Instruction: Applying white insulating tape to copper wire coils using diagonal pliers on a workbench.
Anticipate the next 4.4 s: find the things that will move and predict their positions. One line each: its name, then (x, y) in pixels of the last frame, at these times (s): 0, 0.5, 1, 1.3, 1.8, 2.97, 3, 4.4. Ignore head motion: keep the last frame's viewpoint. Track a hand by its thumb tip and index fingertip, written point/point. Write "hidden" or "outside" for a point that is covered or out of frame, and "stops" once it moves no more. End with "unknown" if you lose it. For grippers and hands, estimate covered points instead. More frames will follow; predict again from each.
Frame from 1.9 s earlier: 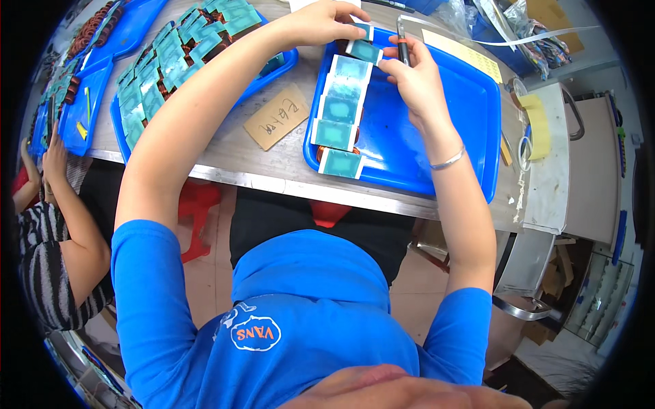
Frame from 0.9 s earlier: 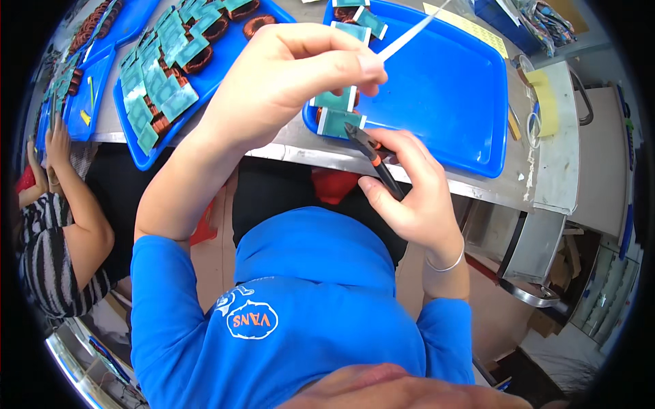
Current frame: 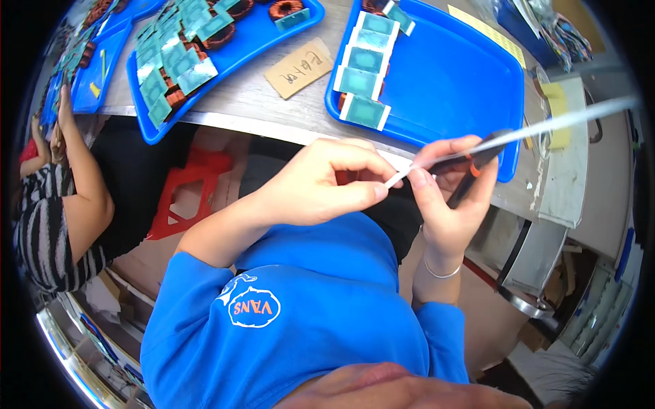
diagonal pliers with black and orange handles: (474, 166) (390, 188) (469, 158) (470, 152) (467, 160) (464, 153) (464, 153) (450, 152)
long strip of white insulating tape: (512, 137) (510, 161) (511, 123) (504, 128) (508, 153) (497, 141) (497, 141) (473, 141)
copper coil with green base plate: hidden hidden (233, 18) (360, 136) (357, 149) (337, 177) (337, 177) (341, 188)
left hand: (378, 194)/(392, 184) (212, 42)/(205, 18) (217, 40)/(220, 8) (362, 163)/(358, 84) (375, 181)/(364, 104) (361, 186)/(373, 169) (361, 182)/(373, 166) (355, 200)/(367, 194)
right hand: (413, 172)/(455, 144) (374, 198)/(376, 171) (432, 182)/(445, 134) (438, 174)/(454, 123) (436, 180)/(447, 135) (424, 169)/(441, 129) (424, 170)/(441, 129) (404, 173)/(423, 130)

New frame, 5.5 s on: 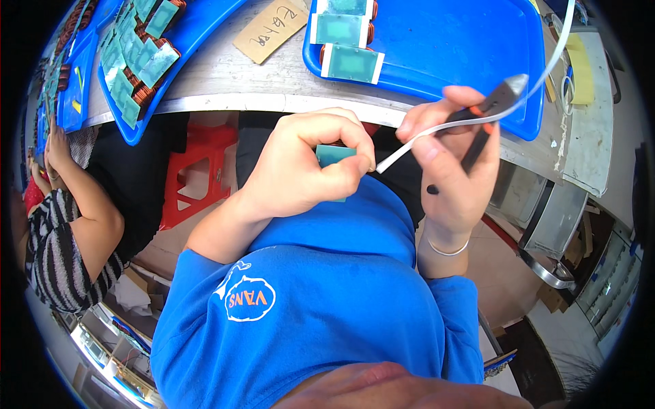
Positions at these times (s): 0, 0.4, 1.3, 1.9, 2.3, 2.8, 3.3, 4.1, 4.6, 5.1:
diagonal pliers with black and orange handles: (482, 119) (496, 118) (499, 112) (481, 109) (438, 100) (441, 105) (442, 111) (449, 109) (385, 158) (378, 164)
long strip of white insulating tape: (517, 106) (531, 107) (540, 100) (520, 89) (479, 79) (480, 88) (483, 95) (430, 72) (453, 81) (456, 83)
copper coil with green base plate: (335, 164) (324, 165) (339, 141) (329, 123) (325, 116) (331, 119) (327, 120) (291, 109) (297, 112) (305, 124)
left hand: (357, 172)/(362, 167) (349, 147)/(355, 148) (356, 178)/(364, 102) (353, 172)/(342, 71) (324, 172)/(321, 64) (328, 174)/(334, 73) (334, 166)/(335, 83) (278, 149)/(299, 69) (325, 144)/(309, 78) (330, 144)/(315, 96)
right hand: (424, 140)/(450, 84) (444, 135)/(469, 81) (440, 122)/(470, 62) (427, 130)/(449, 73) (386, 126)/(407, 73) (383, 130)/(408, 78) (386, 126)/(409, 78) (408, 127)/(425, 84) (370, 178)/(373, 131) (369, 181)/(365, 136)

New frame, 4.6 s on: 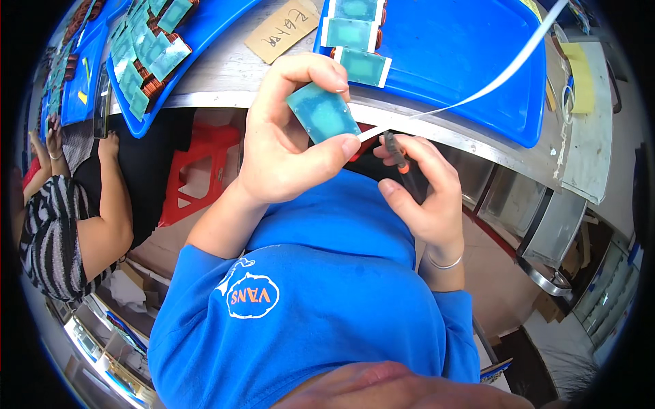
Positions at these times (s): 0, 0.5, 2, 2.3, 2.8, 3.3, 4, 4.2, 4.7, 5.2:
diagonal pliers with black and orange handles: (401, 165) (394, 170) (524, 144) (513, 134) (492, 131) (490, 134) (489, 136) (489, 138) (484, 134) (425, 176)
long strip of white insulating tape: (476, 96) (478, 97) (509, 113) (494, 105) (468, 106) (467, 108) (469, 108) (469, 109) (465, 105) (479, 99)
copper coil with green base plate: (323, 115) (331, 127) (378, 153) (386, 141) (382, 136) (383, 142) (384, 142) (382, 141) (386, 142) (347, 124)
left hand: (349, 148)/(338, 81) (353, 148)/(344, 100) (390, 188)/(403, 108) (392, 181)/(399, 109) (377, 174)/(393, 87) (366, 186)/(392, 101) (375, 185)/(393, 103) (379, 181)/(391, 104) (381, 181)/(393, 103) (381, 152)/(356, 59)
right hand: (385, 183)/(391, 137) (384, 186)/(385, 142) (473, 153)/(504, 116) (464, 142)/(490, 106) (442, 145)/(467, 108) (435, 151)/(462, 111) (433, 152)/(462, 113) (432, 151)/(460, 114) (434, 144)/(458, 110) (413, 190)/(419, 150)

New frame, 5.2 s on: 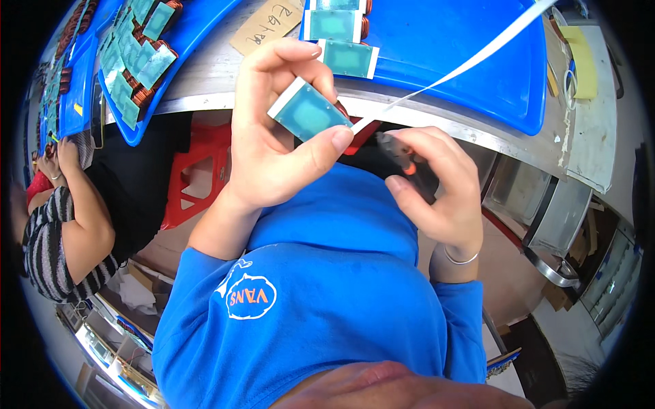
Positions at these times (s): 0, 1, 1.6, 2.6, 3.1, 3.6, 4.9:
diagonal pliers with black and orange handles: (407, 164) (396, 159) (397, 160) (499, 104) outside outside (462, 142)
long strip of white insulating tape: (455, 73) (457, 72) (463, 75) outside hidden outside (518, 20)
copper coil with green base plate: (309, 112) (308, 117) (311, 121) outside outside outside hidden
left hand: (348, 140)/(315, 44) (349, 144)/(319, 55) (349, 143)/(322, 65) unknown
right hand: (397, 180)/(398, 136) (394, 174)/(384, 127) (398, 171)/(385, 130) (462, 120)/(480, 82) outside outside (417, 163)/(435, 101)

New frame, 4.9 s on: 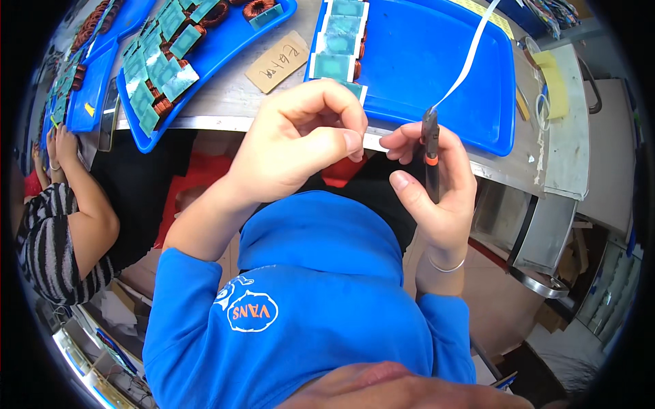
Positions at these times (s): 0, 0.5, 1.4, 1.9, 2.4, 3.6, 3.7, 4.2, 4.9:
diagonal pliers with black and orange handles: (431, 155) (458, 141) (368, 184) (442, 152) (478, 148) (492, 158) (483, 140) (448, 129) (449, 134)
long strip of white insulating tape: (471, 56) (496, 69) (417, 41) (444, 66) (489, 99) (501, 106) (478, 95) (436, 92) (439, 102)
copper coil with green base plate: hidden hidden hidden hidden hidden (251, 9) (307, 79) (337, 126) (342, 129)
left hand: (352, 139)/(354, 135) (370, 141)/(386, 131) (326, 88)/(342, 95) (348, 110)/(367, 111) (361, 135)/(377, 120) (269, 24)/outside (322, 104)/(318, 36) (351, 178)/(326, 74) (330, 184)/(343, 84)
right hand: (396, 175)/(409, 126) (393, 149)/(436, 106) (372, 195)/(363, 168) (391, 154)/(413, 125) (418, 138)/(456, 126) (427, 163)/(469, 136) (419, 155)/(461, 120) (395, 143)/(425, 108) (393, 143)/(430, 104)

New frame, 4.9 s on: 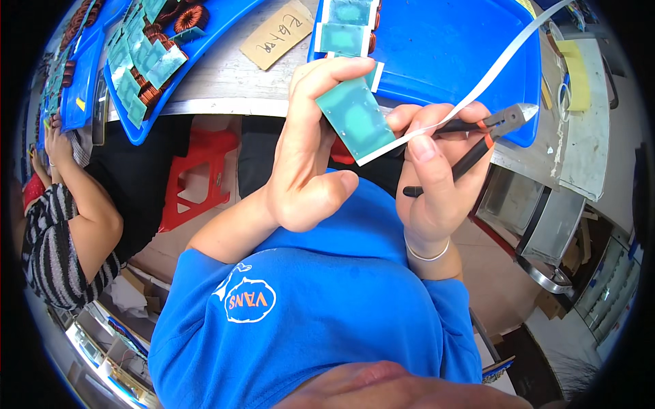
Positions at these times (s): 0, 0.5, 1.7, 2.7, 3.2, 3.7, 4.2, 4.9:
diagonal pliers with black and orange handles: (483, 134) (480, 139) (417, 155) (372, 154) (375, 156) (375, 175) (492, 160) (443, 143)
long strip of white insulating tape: (474, 94) (471, 96) (480, 97) (474, 75) (483, 85) (475, 91) (528, 131) (497, 130)
copper coil with green base plate: (355, 119) (350, 119) (297, 92) (281, 90) (296, 107) (307, 143) (325, 164) (327, 150)
left hand: (340, 183)/(355, 64) (350, 168)/(353, 66) (278, 123)/(311, 36) (309, 116)/(285, 38) (326, 125)/(306, 56) (341, 156)/(347, 135) (362, 159)/(365, 155) (346, 189)/(350, 101)
right hand: (416, 139)/(461, 94) (414, 142)/(453, 109) (389, 169)/(402, 127) (364, 170)/(357, 125) (369, 166)/(362, 125) (368, 180)/(362, 146) (400, 160)/(457, 124) (402, 172)/(415, 122)

